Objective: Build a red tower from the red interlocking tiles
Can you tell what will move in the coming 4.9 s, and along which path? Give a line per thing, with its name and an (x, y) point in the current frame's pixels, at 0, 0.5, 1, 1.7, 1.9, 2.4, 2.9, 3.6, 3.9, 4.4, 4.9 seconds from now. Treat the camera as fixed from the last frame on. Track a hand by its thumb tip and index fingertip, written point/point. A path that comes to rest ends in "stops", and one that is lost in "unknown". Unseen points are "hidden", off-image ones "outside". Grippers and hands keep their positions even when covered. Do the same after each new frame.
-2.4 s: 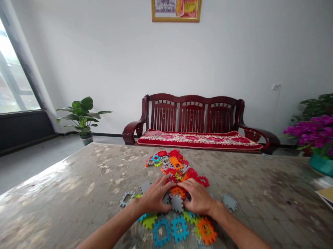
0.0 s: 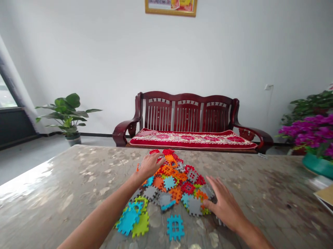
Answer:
pile of colorful interlocking tiles: (169, 187) (173, 181) (167, 187) (160, 193) (160, 194) (162, 196) (162, 197) (162, 204) (163, 204) (163, 200) (163, 201)
right hand: (204, 199)/(206, 178) (207, 218)/(204, 190) (201, 203)/(196, 188) (190, 165)/(191, 163) unknown

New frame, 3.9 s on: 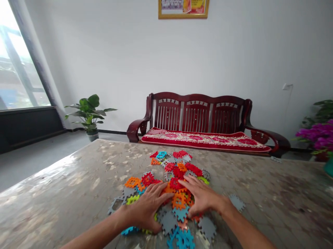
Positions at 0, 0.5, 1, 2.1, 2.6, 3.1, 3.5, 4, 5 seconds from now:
pile of colorful interlocking tiles: (173, 194) (173, 190) (173, 191) (171, 185) (172, 184) (172, 183) (173, 184) (171, 185) (172, 190)
left hand: (157, 232)/(175, 197) (164, 202)/(174, 187) (163, 182)/(166, 161) (155, 187)/(159, 188) unknown
right hand: (192, 218)/(179, 181) (189, 189)/(179, 174) (193, 174)/(194, 162) (177, 172)/(180, 180) (191, 152)/(191, 150) (178, 157)/(180, 150) (172, 156)/(173, 152) (174, 148)/(171, 150) (206, 184)/(205, 179)

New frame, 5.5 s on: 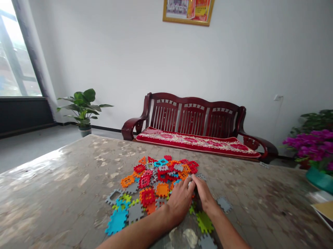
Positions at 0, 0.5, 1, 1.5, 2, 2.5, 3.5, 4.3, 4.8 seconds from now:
pile of colorful interlocking tiles: (162, 187) (159, 191) (158, 189) (162, 190) (162, 189) (161, 188) (164, 181) (164, 177) (162, 175)
left hand: (189, 197)/(197, 182) (154, 173)/(164, 161) (136, 236)/(143, 197) (155, 223)/(160, 191) (161, 195)/(169, 179) (155, 173)/(161, 165) (166, 238)/(173, 196) (179, 218)/(181, 193) (171, 200)/(178, 185)
right hand: (192, 174)/(189, 181) (173, 162)/(173, 159) (184, 191)/(186, 183) (171, 186)/(174, 178) (167, 174)/(168, 173) (174, 164)/(174, 160) (214, 199)/(217, 188) (184, 190)/(187, 180) (178, 181)/(181, 174)

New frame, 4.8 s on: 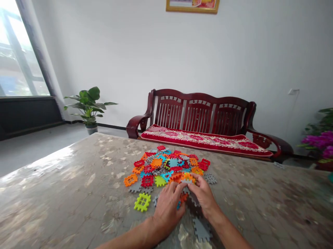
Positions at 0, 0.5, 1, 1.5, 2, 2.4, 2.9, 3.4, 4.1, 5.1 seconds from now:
pile of colorful interlocking tiles: (170, 176) (166, 175) (169, 173) (169, 178) (165, 184) (164, 185) (162, 184) (155, 181) (148, 180) (111, 180)
left hand: (180, 203)/(187, 186) (159, 162)/(163, 157) (168, 149)/(165, 147) (173, 157)/(173, 158) (163, 190)/(169, 167) (160, 172)/(166, 166) (178, 248)/(189, 215) (197, 237)/(204, 233) (193, 216)/(198, 204) (124, 217)/(142, 200)
right hand: (187, 182)/(189, 174) (191, 163)/(190, 157) (199, 161)/(199, 158) (185, 165)/(185, 161) (184, 188)/(186, 166) (182, 174)/(183, 164) (199, 178)/(199, 172) (194, 163)/(192, 160) (169, 157)/(169, 156) (154, 153)/(152, 152)

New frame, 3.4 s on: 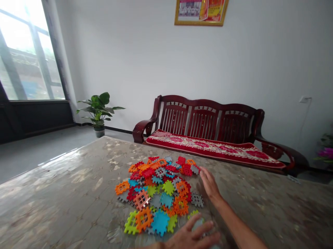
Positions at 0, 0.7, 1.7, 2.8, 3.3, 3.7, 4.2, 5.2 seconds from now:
pile of colorful interlocking tiles: (161, 190) (153, 187) (117, 186) (107, 190) (111, 185) (107, 190) (103, 188) (94, 190)
left hand: outside (200, 231)/(205, 218) (130, 227)/(148, 210) (163, 188)/(165, 176) (173, 158)/(167, 152) (163, 158)/(157, 154) (173, 170)/(170, 161) (171, 201)/(170, 185)
right hand: (201, 172)/(198, 168) (175, 165)/(174, 163) (160, 160)/(158, 159) (191, 181)/(189, 177) (202, 190)/(198, 187) (201, 190)/(197, 188) (202, 187)/(197, 186) (204, 190)/(201, 186)

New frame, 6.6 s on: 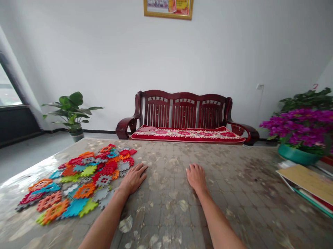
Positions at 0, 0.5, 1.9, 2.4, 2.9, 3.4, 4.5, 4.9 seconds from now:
pile of colorful interlocking tiles: (83, 180) (83, 180) (83, 180) (83, 180) (89, 185) (97, 182) (116, 179) (122, 175)
left hand: (145, 173)/(147, 166) (145, 174)/(147, 167) (144, 176)/(147, 169) (106, 152)/(109, 148) (55, 173)/(56, 174) (82, 174)/(75, 169) (91, 177)/(85, 179) (112, 175)/(104, 176)

